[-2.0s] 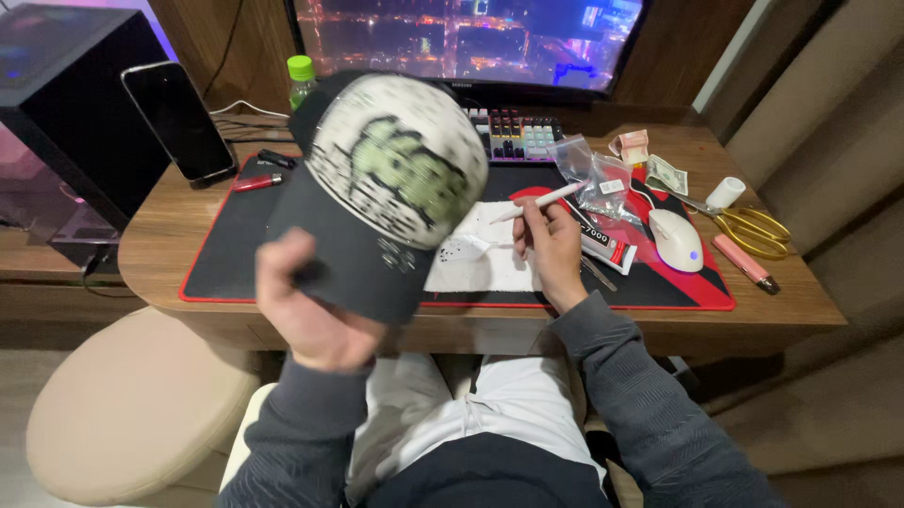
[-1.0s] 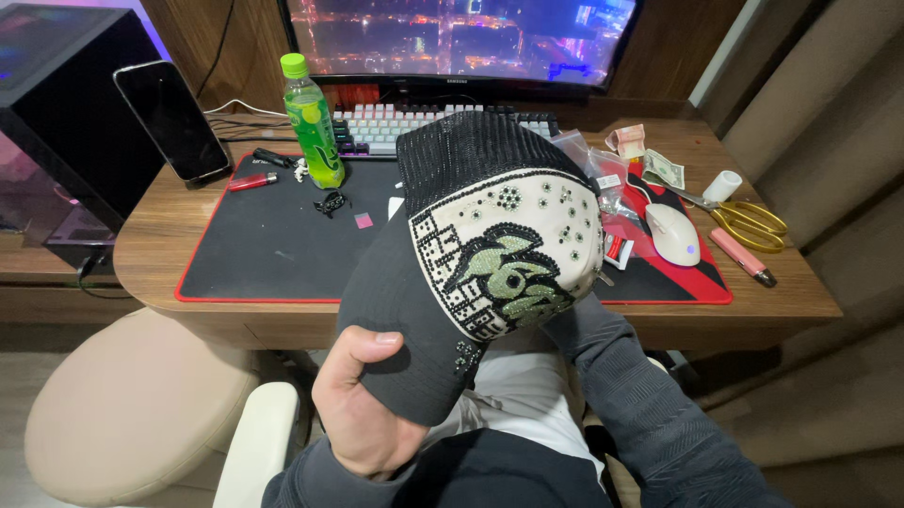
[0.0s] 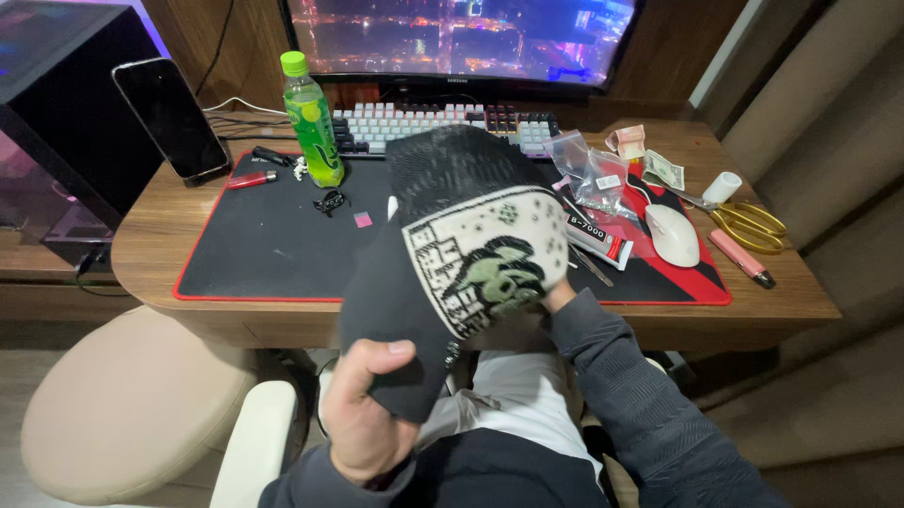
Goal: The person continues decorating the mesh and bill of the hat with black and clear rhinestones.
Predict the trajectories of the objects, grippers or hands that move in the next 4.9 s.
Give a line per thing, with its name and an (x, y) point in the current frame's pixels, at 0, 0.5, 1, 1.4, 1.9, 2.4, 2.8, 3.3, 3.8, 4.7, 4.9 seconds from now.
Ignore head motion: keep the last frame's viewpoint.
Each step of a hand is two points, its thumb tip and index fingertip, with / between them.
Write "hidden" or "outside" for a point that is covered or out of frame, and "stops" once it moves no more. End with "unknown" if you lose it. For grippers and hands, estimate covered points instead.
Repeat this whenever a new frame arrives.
black and white rhinestone trucker cap: (446, 265) (314, 222) (333, 228) (341, 228) (357, 237) (434, 264) (456, 281) (454, 283) (454, 283) (451, 279) (397, 249)
white rhinestone picker pen with pink end: hidden (504, 196) (498, 196) (497, 197) (531, 178) (647, 149) (724, 221) (718, 224) (711, 222) (714, 216) (701, 172)
left hand: (396, 346)/(405, 275) (263, 293)/(259, 233) (284, 292)/(275, 235) (292, 293)/(284, 240) (317, 294)/(323, 248) (393, 357)/(397, 344) (403, 389)/(405, 368) (403, 379)/(410, 337) (401, 382)/(403, 352) (401, 373)/(407, 335) (338, 333)/(334, 316)
right hand: (503, 222)/(499, 205) (476, 219)/(477, 223) (473, 221)/(479, 229) (471, 221)/(478, 232) (498, 191)/(493, 195) (589, 165)/(571, 179) (598, 227)/(590, 226) (594, 224)/(589, 228) (589, 224)/(584, 228) (601, 215)/(594, 221) (629, 167)/(618, 175)

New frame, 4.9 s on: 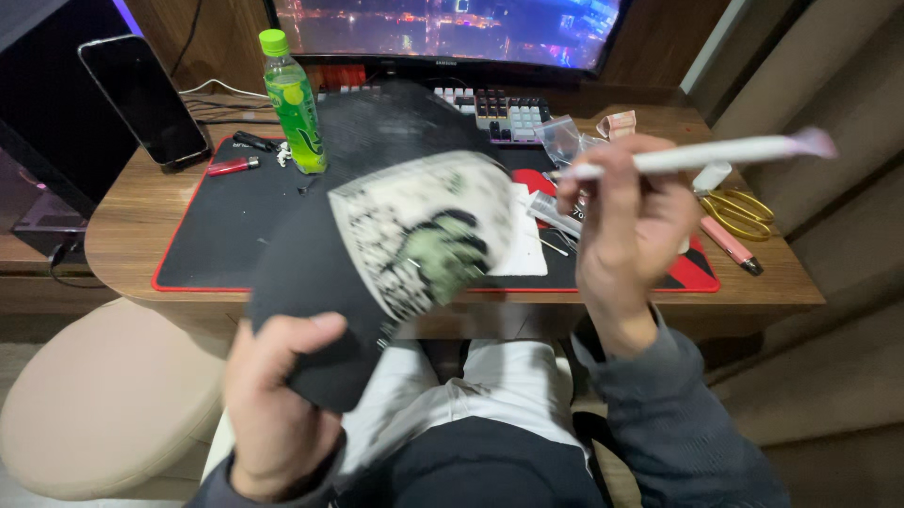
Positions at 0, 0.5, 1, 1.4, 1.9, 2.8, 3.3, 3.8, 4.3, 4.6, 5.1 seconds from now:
black and white rhinestone trucker cap: (379, 240) (280, 208) (295, 214) (305, 215) (362, 238) (414, 263) (412, 263) (410, 261) (307, 223) (259, 209) (273, 215)
white rhinestone picker pen with pink end: (689, 158) (491, 178) (484, 182) (484, 184) (557, 132) (637, 188) (631, 189) (627, 186) (547, 147) (481, 177) (471, 180)
left hand: (317, 327)/(314, 309) (228, 293)/(238, 257) (239, 290)/(240, 256) (251, 292)/(249, 274) (330, 302)/(312, 285) (370, 360)/(355, 350) (374, 361)/(354, 358) (372, 357)/(358, 340) (254, 310)/(240, 270) (232, 316)/(236, 318) (231, 310)/(232, 323)
right hand: (616, 154)/(604, 162) (466, 198)/(466, 202) (461, 204)/(463, 212) (458, 206)/(463, 215) (515, 145)/(513, 149) (536, 193)/(534, 198) (531, 194)/(529, 200) (530, 190)/(527, 196) (505, 159)/(498, 159) (455, 194)/(455, 198) (447, 206)/(450, 215)

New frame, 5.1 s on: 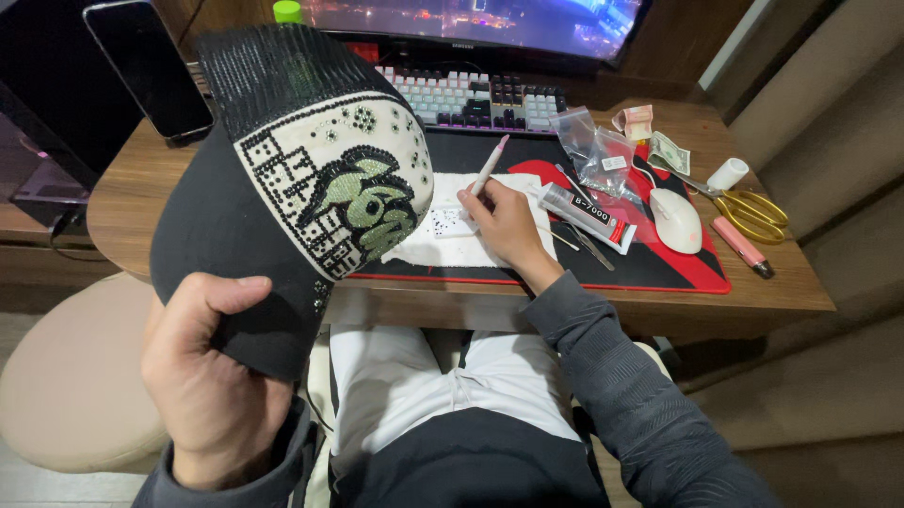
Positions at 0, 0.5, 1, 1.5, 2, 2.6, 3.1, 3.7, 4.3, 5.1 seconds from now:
black and white rhinestone trucker cap: (294, 195) (306, 199) (405, 230) (422, 245) stops
white rhinestone picker pen with pink end: (487, 168) (489, 168) (632, 125) (655, 189) (639, 195) (635, 195) (643, 190) (643, 181) (640, 198) (632, 208)
left hand: (249, 292)/(249, 304) (256, 285)/(237, 300) (368, 300)/(358, 291) (375, 330)/(362, 314) (384, 331)/(366, 327) (385, 332)/(372, 323) (383, 330)/(369, 315) (383, 328)/(371, 314) (387, 328)/(377, 314) (388, 326)/(384, 306)
right hand: (462, 194)/(464, 203) (461, 194)/(465, 204) (567, 135)/(553, 147) (560, 185)/(543, 179) (543, 187)/(532, 183) (539, 188)/(529, 182) (547, 184)/(537, 180) (549, 179)/(537, 180) (543, 190)/(536, 188) (536, 198)/(529, 194)

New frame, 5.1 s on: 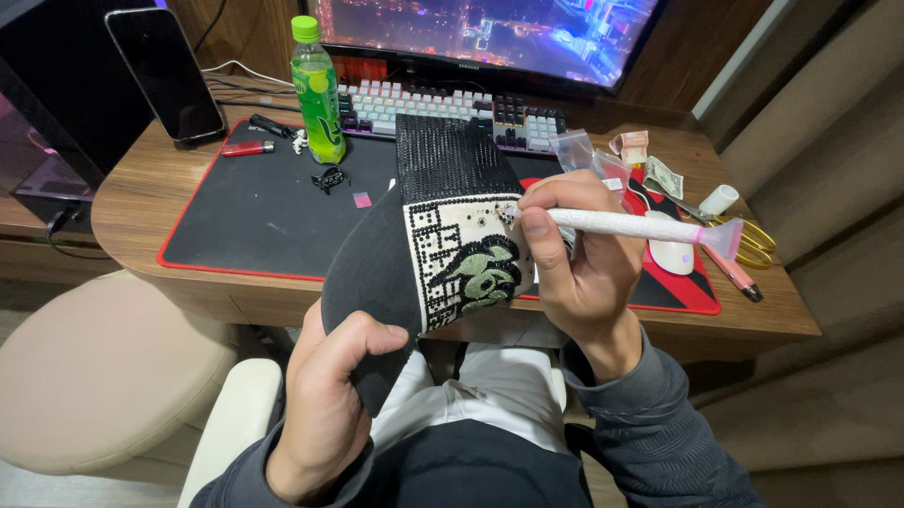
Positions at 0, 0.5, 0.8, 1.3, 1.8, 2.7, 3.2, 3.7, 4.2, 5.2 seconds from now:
black and white rhinestone trucker cap: (429, 254) (431, 254) (428, 252) (413, 243) (380, 225) (306, 200) (314, 204) (374, 226) (430, 255) (427, 254)
white rhinestone picker pen with pink end: (629, 226) (650, 202) (652, 198) (641, 165) (602, 149) (502, 188) (500, 187) (601, 140) (643, 208) (631, 220)
left hand: (389, 331)/(386, 312) (386, 330)/(373, 319) (380, 326)/(372, 306) (358, 292)/(350, 272) (316, 271)/(318, 258) (256, 247)/(251, 233) (265, 252)/(250, 259) (320, 289)/(309, 271) (386, 332)/(369, 330) (392, 333)/(387, 326)
right hand: (538, 212)/(532, 209) (560, 191)/(551, 193) (569, 189)/(556, 190) (576, 158)/(571, 158) (559, 143)/(553, 141) (476, 207)/(475, 208) (474, 209)/(474, 211) (541, 148)/(531, 157) (545, 201)/(537, 193) (532, 207)/(530, 202)

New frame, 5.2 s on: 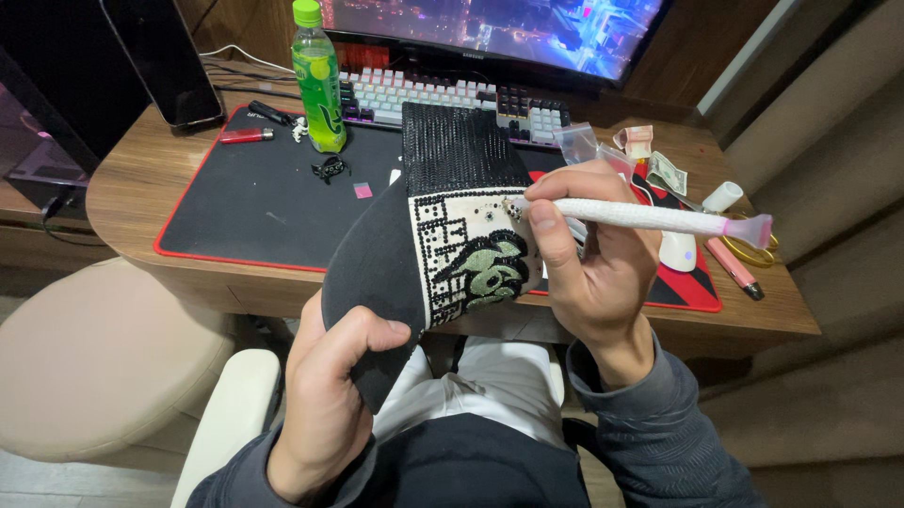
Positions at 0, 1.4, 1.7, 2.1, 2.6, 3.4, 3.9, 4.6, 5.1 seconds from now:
black and white rhinestone trucker cap: (432, 247) (431, 250) (310, 196) (227, 168) (313, 200) (370, 229) (421, 274) (417, 270) (416, 268)
white rhinestone picker pen with pink end: (643, 216) (675, 138) (531, 221) (525, 234) stops
B-7000 glue tube: (601, 232) (601, 232) (601, 232) (593, 224) (586, 218) (591, 187) (609, 259) (592, 264) (589, 260)
left hand: (395, 327)/(391, 319) (374, 308)/(367, 274) (251, 246)/(260, 176) (150, 238)/(156, 238) (262, 247)/(264, 231) (323, 265)/(306, 248) (358, 314)/(361, 277) (360, 311)/(373, 277) (360, 308)/(373, 278)
right hand: (542, 201)/(540, 196) (615, 128)/(606, 127) (536, 206)/(512, 193) (550, 204)/(546, 182) (559, 221)/(562, 187) (559, 201)/(554, 145) (590, 283)/(554, 217) (583, 286)/(546, 221) (585, 276)/(544, 216)

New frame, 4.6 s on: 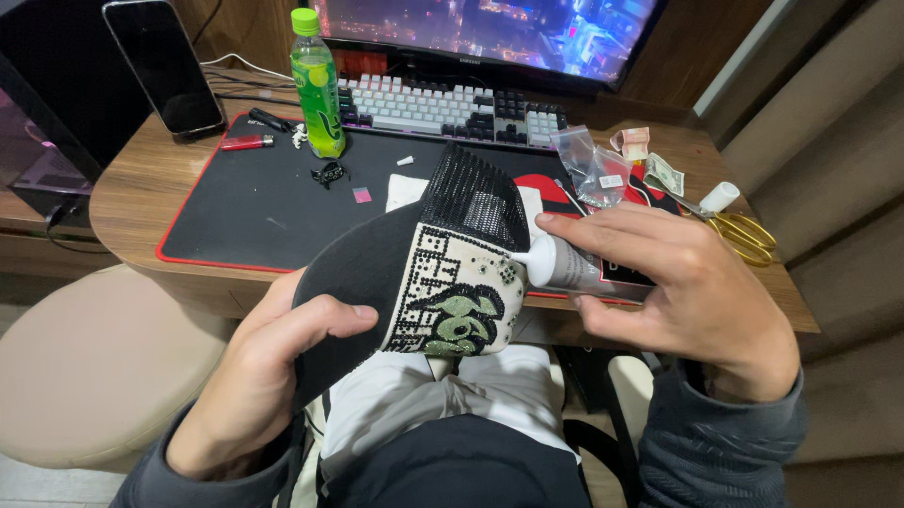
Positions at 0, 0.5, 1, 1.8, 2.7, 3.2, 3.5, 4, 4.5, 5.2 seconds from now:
black and white rhinestone trucker cap: (418, 275) (418, 273) (419, 273) (419, 273) (358, 231) (364, 234) (369, 236) (373, 236) (388, 247) (443, 302)
B-7000 glue tube: (586, 268) (585, 264) (579, 262) (574, 267) (584, 211) (574, 215) (569, 208) (570, 208) (570, 208) hidden
cotton swab: (559, 253) (559, 253) (559, 253) (559, 253) (559, 253) (559, 253) (559, 253) (552, 245) (585, 185) (656, 234)
left hand: (363, 316)/(375, 283) (362, 314)/(375, 284) (365, 314)/(374, 278) (371, 315)/(383, 300) (298, 263)/(289, 253) (308, 265)/(299, 253) (316, 267)/(311, 251) (321, 269)/(314, 255) (327, 285)/(322, 271) (357, 330)/(389, 292)
right hand: (582, 289)/(545, 225) (585, 280)/(543, 221) (581, 277)/(544, 222) (580, 276)/(541, 225) (563, 228)/(559, 184) (596, 205)/(558, 200) (576, 223)/(558, 185) (549, 247)/(551, 244) (582, 173)/(579, 161) (652, 243)/(623, 230)

